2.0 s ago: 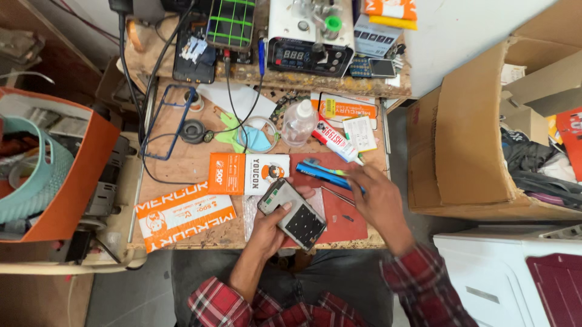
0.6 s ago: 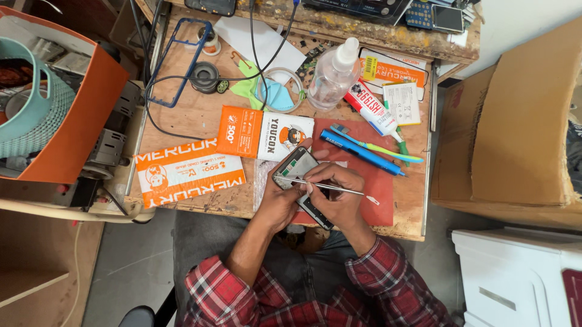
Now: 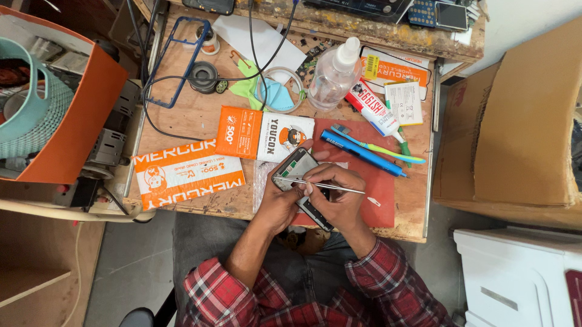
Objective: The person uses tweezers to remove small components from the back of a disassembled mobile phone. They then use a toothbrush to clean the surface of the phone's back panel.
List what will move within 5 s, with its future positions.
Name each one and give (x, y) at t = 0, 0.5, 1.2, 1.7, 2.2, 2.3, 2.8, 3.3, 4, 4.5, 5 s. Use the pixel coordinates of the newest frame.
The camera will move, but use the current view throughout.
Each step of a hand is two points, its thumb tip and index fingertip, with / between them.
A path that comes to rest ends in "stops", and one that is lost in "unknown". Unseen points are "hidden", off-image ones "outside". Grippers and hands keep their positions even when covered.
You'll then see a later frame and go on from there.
metal tweezers: (324, 185) (324, 183) (322, 193) (326, 201) (344, 179) (350, 175) (352, 174) (356, 173) (347, 160) (353, 161) (359, 158)
left hand: (313, 187)/(309, 143) (313, 187)/(309, 144) (313, 185)/(309, 151) (313, 183)/(313, 150) (315, 190)/(313, 157) (318, 189)/(314, 155) (319, 190)/(316, 151) (320, 190)/(314, 150) (315, 189)/(311, 155) (320, 189)/(317, 155) (320, 189)/(317, 155)
right hand: (308, 183)/(310, 180) (305, 182)/(305, 178) (297, 186)/(301, 183) (298, 185)/(306, 184) (319, 169)/(323, 164) (322, 165)/(327, 162) (323, 162)/(328, 161) (329, 160)/(334, 159) (322, 153)/(323, 151) (324, 157)/(329, 153) (327, 152)/(334, 149)

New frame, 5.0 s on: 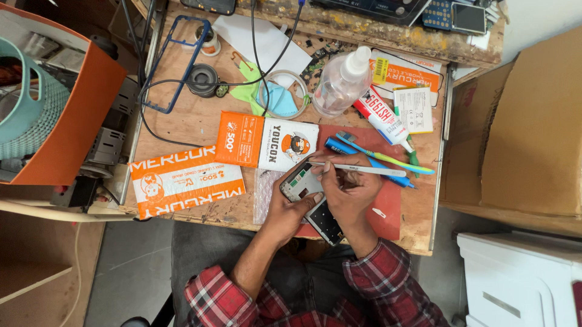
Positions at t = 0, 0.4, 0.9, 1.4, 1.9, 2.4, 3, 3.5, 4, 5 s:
metal tweezers: (359, 168) (349, 177) (352, 170) (328, 198) (341, 181) (307, 179) (280, 204) (291, 173) (291, 174) (296, 175)
left hand: (319, 198)/(316, 163) (316, 200)/(316, 159) (308, 201)/(311, 163) (309, 191)/(304, 163) (310, 192)/(305, 170) (314, 198)/(316, 177) (311, 199)/(300, 174) (315, 198)/(307, 172) (318, 197)/(312, 170) (315, 195)/(304, 166)
right hand: (327, 162)/(333, 158) (319, 171)/(323, 167) (317, 167)/(321, 165) (299, 185)/(305, 181) (302, 183)/(305, 178) (316, 178)/(305, 166) (303, 185)/(291, 178) (314, 173)/(301, 167) (319, 168)/(306, 162) (317, 167)/(305, 163)

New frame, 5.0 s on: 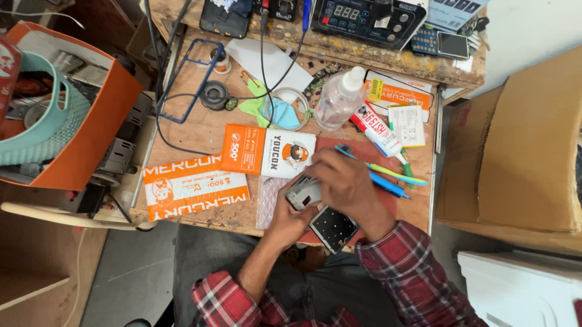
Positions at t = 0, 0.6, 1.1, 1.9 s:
metal tweezers: (298, 184) (288, 186) (278, 189) (357, 166)
left hand: (316, 206)/(305, 178) (314, 206)/(300, 179) (315, 208)/(304, 181) (323, 207)/(325, 167)
right hand: (318, 177)/(307, 173) (310, 185)/(300, 182) (307, 189)/(295, 187) (362, 159)/(350, 160)

